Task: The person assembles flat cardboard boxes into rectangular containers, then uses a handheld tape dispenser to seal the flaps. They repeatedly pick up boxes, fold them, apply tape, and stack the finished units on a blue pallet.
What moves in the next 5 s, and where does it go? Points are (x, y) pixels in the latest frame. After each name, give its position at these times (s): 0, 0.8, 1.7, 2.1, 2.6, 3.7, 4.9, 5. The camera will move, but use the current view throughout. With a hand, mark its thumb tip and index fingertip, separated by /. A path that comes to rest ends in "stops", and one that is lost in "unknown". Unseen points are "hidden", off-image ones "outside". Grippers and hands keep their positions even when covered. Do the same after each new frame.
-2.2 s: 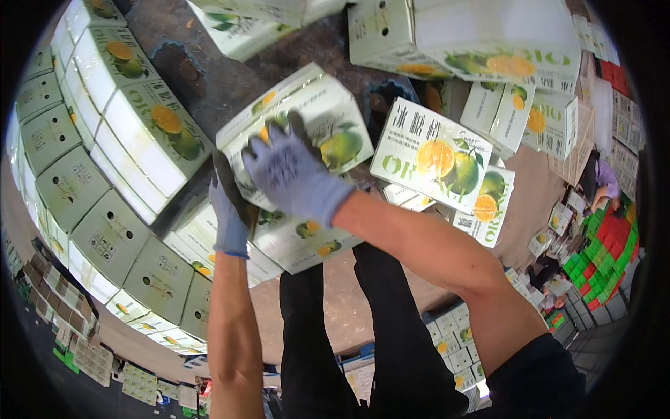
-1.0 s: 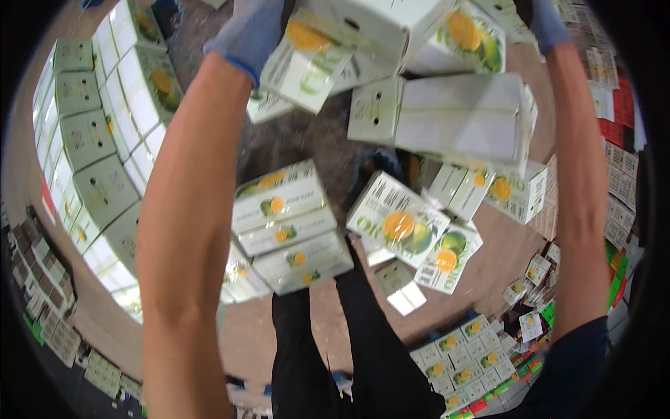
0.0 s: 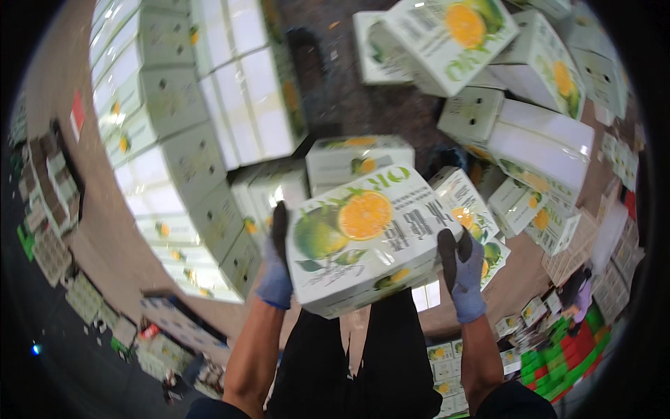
white orange-print carton: (366, 236) (299, 260) (288, 270) stops
white orange-print carton: (448, 40) (448, 40) (468, 60) (323, 133) (273, 209) (273, 214) stops
white orange-print carton: (380, 47) (380, 47) (380, 47) (380, 47) (380, 47) (384, 100) (373, 122) (373, 122)
white orange-print carton: (463, 209) (463, 209) (463, 209) (463, 209) (463, 209) (463, 209) (460, 228) (469, 230)
left hand: (278, 209)/(313, 203) (240, 281)/(250, 275) (416, 32)/(421, 42) (187, 211)/(232, 168) (199, 241)/(186, 239) (311, 62)/(304, 76) (467, 184)/(447, 176) (470, 191)/(455, 180)
right hand: (438, 233)/(442, 226) (339, 268)/(354, 258) outside/(476, 6) (402, 160)/(422, 141) (316, 248)/(336, 238) (419, 74)/(429, 80) (476, 265)/(465, 252) (478, 279)/(472, 263)

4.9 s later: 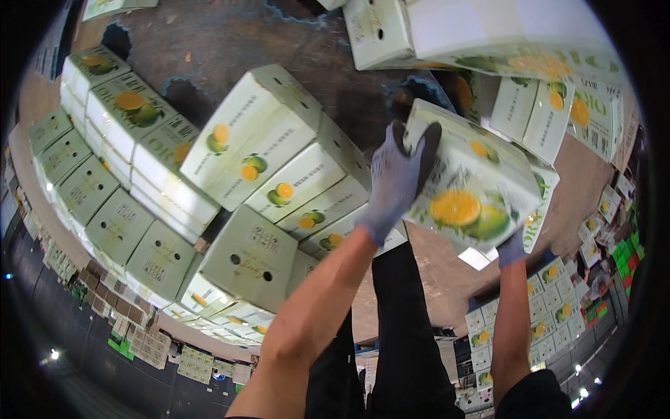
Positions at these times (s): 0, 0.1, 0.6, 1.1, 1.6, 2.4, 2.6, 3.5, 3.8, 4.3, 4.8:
white orange-print carton: (471, 180) (476, 187) (151, 97) (188, 92) stops
white orange-print carton: (513, 37) (513, 37) (513, 37) (513, 37) (511, 26) (170, 251) (184, 233) (172, 219) stops
white orange-print carton: (476, 257) (476, 257) (476, 257) (476, 257) (476, 257) (476, 257) (476, 257) (476, 257) (476, 257) (476, 257) (471, 237)
left hand: (431, 131)/(406, 129) (413, 162)/(393, 148) (117, 166)/(113, 149) (168, 123)/(171, 122) outside/(463, 25) (226, 351)/(214, 318) (128, 297)/(115, 285) (277, 307)/(264, 269) (263, 298)/(255, 267) (364, 324)/(367, 300) (481, 245)/(465, 224)
right hand: (519, 208)/(500, 195) (524, 231)/(512, 211) (94, 28)/outside (257, 105)/(289, 28) unknown

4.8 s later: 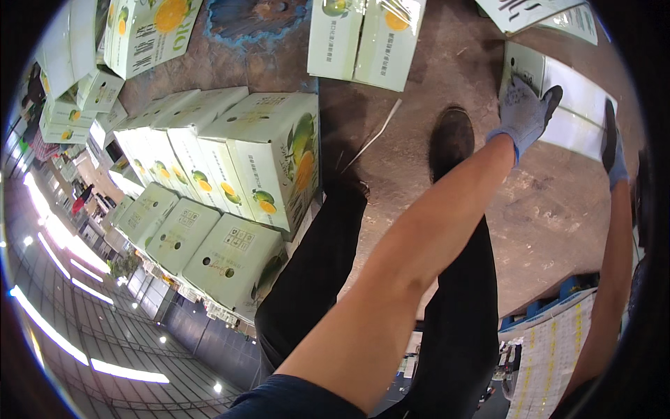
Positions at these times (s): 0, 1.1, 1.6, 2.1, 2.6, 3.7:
white orange-print carton: (560, 102) (114, 230) (141, 212) (141, 212) (141, 212) hidden
white orange-print carton: (152, 31) (152, 31) (152, 31) (185, 40) (160, 58) (160, 58)
white orange-print carton: (364, 37) (364, 37) (364, 37) (364, 37) (364, 37) (400, 27)
left hand: (560, 91)/(517, 73) (128, 265)/(129, 257) (126, 268)/(128, 258) (145, 179)/(147, 164) (312, 111)/(313, 119) (357, 56)/(365, 60)
right hand: (606, 118)/(603, 105) (87, 232)/(86, 216) (121, 197)/(106, 162) (151, 87)/(161, 61) outside outside

